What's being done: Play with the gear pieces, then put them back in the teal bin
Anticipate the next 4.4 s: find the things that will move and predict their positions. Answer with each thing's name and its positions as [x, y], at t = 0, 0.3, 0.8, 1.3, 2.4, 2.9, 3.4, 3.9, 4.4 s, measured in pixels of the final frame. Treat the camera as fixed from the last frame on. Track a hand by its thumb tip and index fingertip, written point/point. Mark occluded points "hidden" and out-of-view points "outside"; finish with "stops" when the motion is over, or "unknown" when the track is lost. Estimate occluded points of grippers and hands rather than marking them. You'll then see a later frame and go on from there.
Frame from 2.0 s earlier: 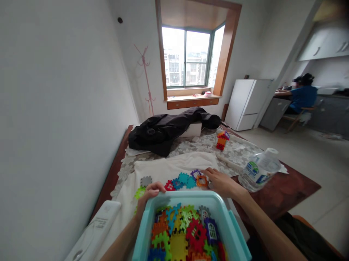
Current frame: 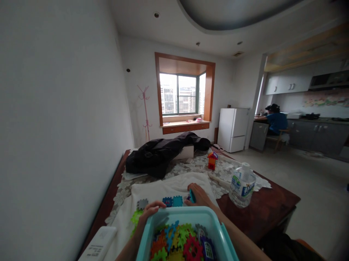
teal plastic bin: [184, 238] [186, 243] [186, 243] [184, 238] [186, 240] [187, 248] [182, 248] [184, 247] [192, 258]
bunch of teal, orange and purple gear pieces: [191, 196] [190, 198] [191, 198] [177, 202] [188, 202] [182, 250] stops
lime green gear pieces: [136, 217] [136, 217] [136, 217] [136, 217] [136, 217] [136, 217] [143, 230] [163, 208] [180, 189]
left hand: [158, 206]/[161, 207] [159, 206]/[162, 207] [159, 206]/[162, 206] [159, 206]/[162, 208] [158, 210]/[164, 208] [159, 227]/[177, 214] [164, 237]/[181, 220] [157, 225]/[177, 204] [165, 241]/[184, 226]
right hand: [186, 202]/[188, 194] [188, 202]/[189, 197] [190, 201]/[190, 198] [172, 206]/[170, 199] [186, 207]/[179, 209] [168, 205]/[164, 195] [145, 238]/[135, 237] [166, 208]/[165, 210] [176, 190]/[178, 192]

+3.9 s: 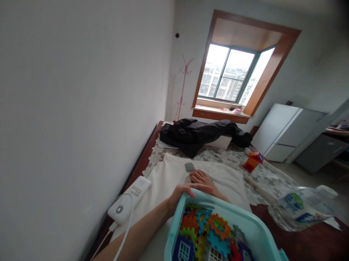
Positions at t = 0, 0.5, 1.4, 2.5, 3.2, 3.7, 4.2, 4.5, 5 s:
teal plastic bin: [218, 232] [227, 248] [208, 243] [211, 242] [210, 246] stops
blue gear piece: [198, 182] [198, 182] [198, 182] [203, 183] [209, 181] [209, 182] [212, 185] [212, 182] [208, 182]
lime green gear pieces: [192, 182] [213, 173] [216, 184] [206, 177] [210, 175] [209, 173] [210, 175] [210, 174] [206, 172]
left hand: [191, 198]/[212, 188] [199, 216]/[219, 212] [188, 202]/[200, 202] [186, 199]/[202, 198] [187, 199]/[204, 198] [188, 199]/[206, 197] stops
right hand: [191, 183]/[190, 184] [206, 172]/[207, 174] [213, 192]/[203, 179] [205, 190]/[197, 178] [208, 187]/[204, 173] [207, 186]/[205, 179] [211, 188]/[206, 181] [206, 184]/[202, 177] [204, 184]/[201, 179]

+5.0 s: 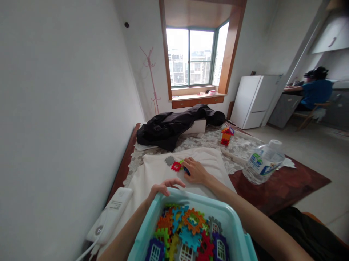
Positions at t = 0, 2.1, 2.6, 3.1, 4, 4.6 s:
teal plastic bin: [191, 230] [196, 219] stops
grey gear piece: [170, 160] [170, 160] [171, 162] [175, 170] [174, 168] [209, 222]
red gear piece: [176, 167] hidden [187, 168] [203, 161] [199, 237] [199, 237]
lime green gear pieces: [182, 163] hidden [185, 165] [199, 160] [173, 218] [173, 218]
left hand: [165, 196]/[183, 187] [168, 170]/[177, 168] [174, 166]/[170, 158] [178, 173]/[176, 166] [178, 170]/[177, 163] [180, 181]/[181, 175]

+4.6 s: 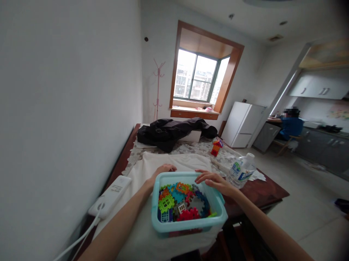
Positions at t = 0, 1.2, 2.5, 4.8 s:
teal plastic bin: [187, 202] [181, 170] [178, 160] [172, 153]
left hand: [174, 178]/[175, 173] [153, 153]/[157, 158] [158, 153]/[157, 153] [160, 157]/[151, 144]
right hand: [206, 182]/[198, 184] [203, 158]/[196, 164] [195, 159]/[196, 160] [183, 168]/[187, 153]

